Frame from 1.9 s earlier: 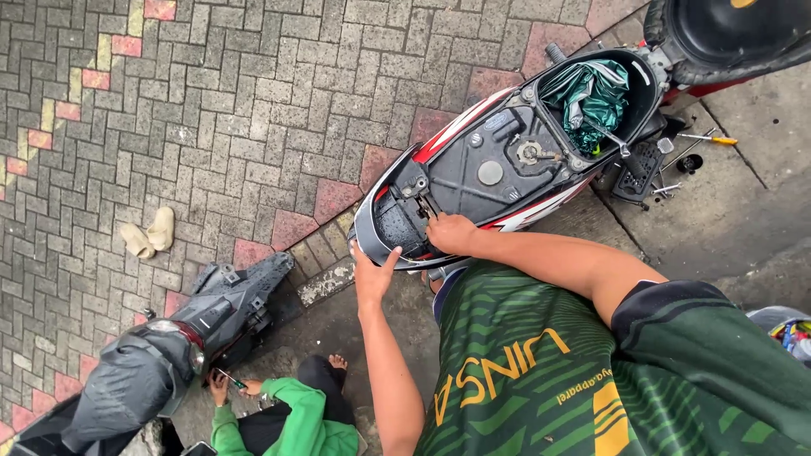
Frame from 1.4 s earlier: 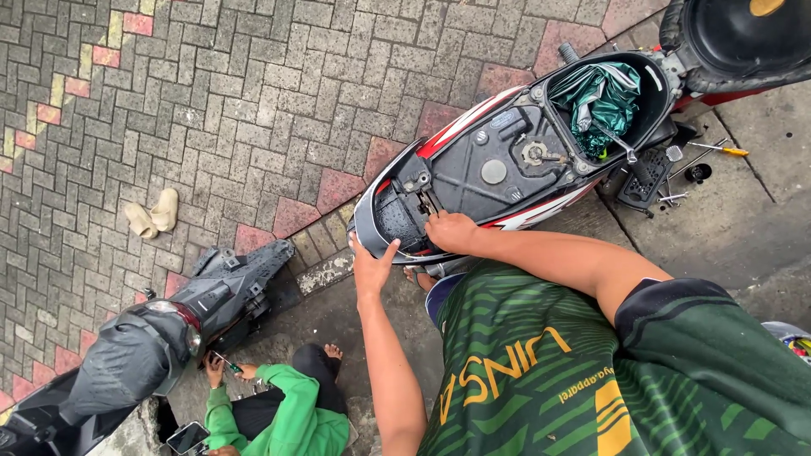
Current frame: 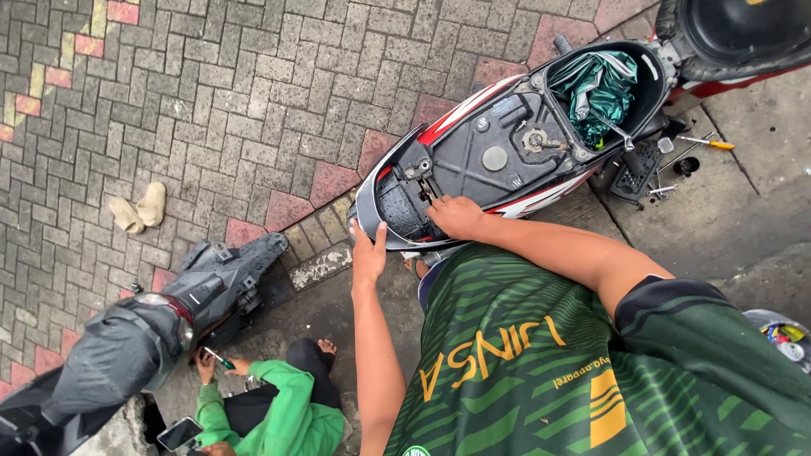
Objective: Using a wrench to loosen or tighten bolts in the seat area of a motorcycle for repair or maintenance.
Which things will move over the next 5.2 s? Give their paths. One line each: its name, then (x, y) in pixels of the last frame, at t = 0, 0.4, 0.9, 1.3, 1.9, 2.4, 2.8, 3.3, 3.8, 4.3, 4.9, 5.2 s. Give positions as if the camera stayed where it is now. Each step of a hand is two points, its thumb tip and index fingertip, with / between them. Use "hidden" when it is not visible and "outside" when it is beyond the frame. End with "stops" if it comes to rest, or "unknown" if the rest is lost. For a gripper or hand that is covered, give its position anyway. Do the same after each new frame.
small metal bolt: hidden hidden (521, 127) (506, 125) (425, 164) (422, 165) (423, 165) (424, 164) (422, 167) (421, 167) (416, 175) (416, 174)
small metal bolt: (432, 208) (448, 214) stops
right hand: (439, 217)/(438, 212) (485, 173)/(488, 177) (527, 129)/(529, 123) (506, 125)/(508, 124) (431, 162)/(426, 158) (428, 164)/(423, 160) (428, 166)/(424, 162) (431, 167)/(427, 163) (425, 171)/(426, 163) stops

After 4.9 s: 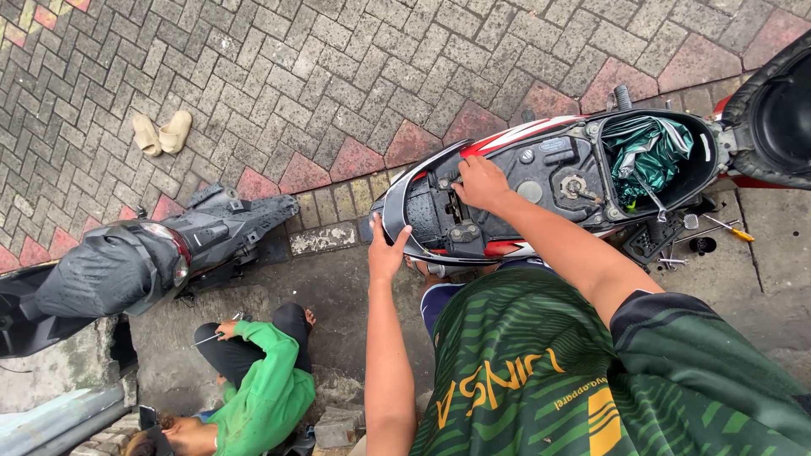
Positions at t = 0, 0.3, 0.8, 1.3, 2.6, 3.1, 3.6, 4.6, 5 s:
left hand: (408, 224)/(377, 215) (410, 225)/(376, 214) (404, 223)/(374, 212) (399, 231)/(372, 211) (389, 235)/(377, 215) stops

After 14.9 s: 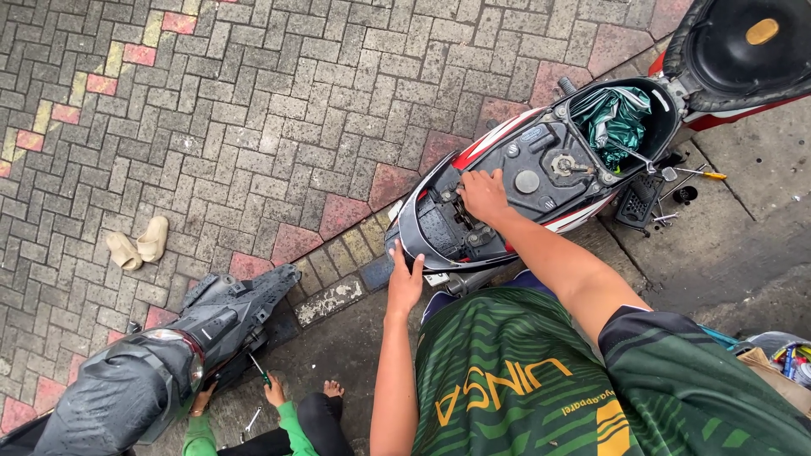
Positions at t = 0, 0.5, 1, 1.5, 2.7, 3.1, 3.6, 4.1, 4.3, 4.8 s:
small metal bolt: (460, 189) (461, 190) (461, 189) (461, 190) (460, 190) (460, 191) (459, 193) (448, 197) stops
right hand: (460, 191)/(466, 184) (464, 193)/(465, 185) (463, 193)/(465, 186) (464, 192)/(465, 185) (463, 191)/(465, 185) (462, 191)/(466, 186) (463, 190)/(469, 189) (450, 200)/(452, 193) stops

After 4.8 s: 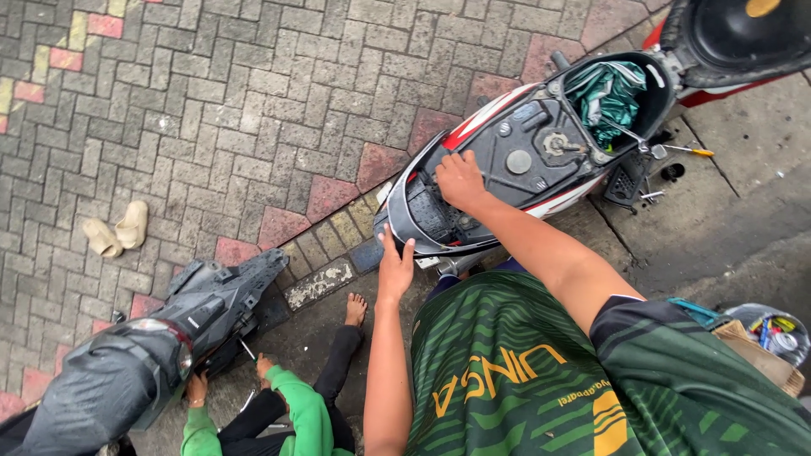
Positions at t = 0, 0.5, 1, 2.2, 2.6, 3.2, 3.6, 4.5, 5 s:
silver L-shaped socket wrench: (627, 132) (627, 132) (627, 132) (673, 59) (555, 177) (512, 171) (508, 179) (511, 185) (516, 196)
small metal bolt: (436, 179) (449, 166) stops
left hand: (412, 241)/(386, 225) (410, 238)/(385, 224) (419, 225)/(379, 208) (414, 218)/(388, 215) (417, 220)/(388, 212) (413, 218)/(385, 210) (413, 217)/(386, 209) (413, 217)/(385, 209) (462, 217)/(442, 204)
right hand: (437, 179)/(445, 174) (487, 167)/(494, 170) (643, 171)/(650, 170) (682, 59)/(658, 66) (483, 199)/(482, 197) (465, 202)/(469, 200) (470, 220)/(468, 210) (472, 220)/(473, 214) (475, 183)/(478, 176)

